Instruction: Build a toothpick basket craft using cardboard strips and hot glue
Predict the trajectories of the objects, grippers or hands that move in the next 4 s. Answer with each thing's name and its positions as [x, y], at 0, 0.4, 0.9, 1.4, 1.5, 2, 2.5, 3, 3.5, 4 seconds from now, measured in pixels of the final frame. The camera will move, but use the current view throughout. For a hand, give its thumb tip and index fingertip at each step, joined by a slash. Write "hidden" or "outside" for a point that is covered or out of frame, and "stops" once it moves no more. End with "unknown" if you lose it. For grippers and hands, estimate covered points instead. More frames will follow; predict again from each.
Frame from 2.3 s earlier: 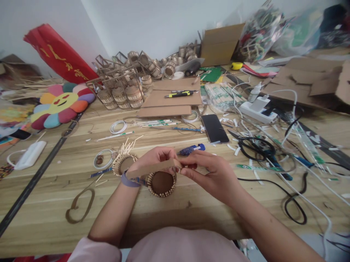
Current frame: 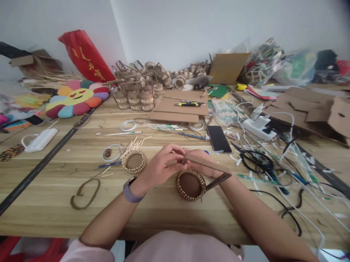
toothpick basket with cardboard handle: [191, 182] [188, 173] [189, 173] [188, 173] [188, 173] [186, 170] [182, 169] [182, 169] [180, 168] [180, 168]
left hand: [187, 165]/[188, 165] [177, 161]/[180, 161] [179, 167]/[181, 168] [180, 171]/[180, 174] [179, 169]/[182, 174] [173, 158]/[178, 171] [159, 136]/[170, 154] [164, 130]/[172, 160] [163, 129]/[167, 159] [159, 130]/[166, 159]
right hand: [181, 165]/[184, 171] [198, 148]/[189, 149] [206, 162]/[200, 164] [205, 161]/[201, 167] [205, 160]/[202, 167] [203, 160]/[199, 165] [196, 157]/[195, 163] [197, 158]/[196, 165] [193, 159]/[193, 165] [193, 158]/[193, 164]

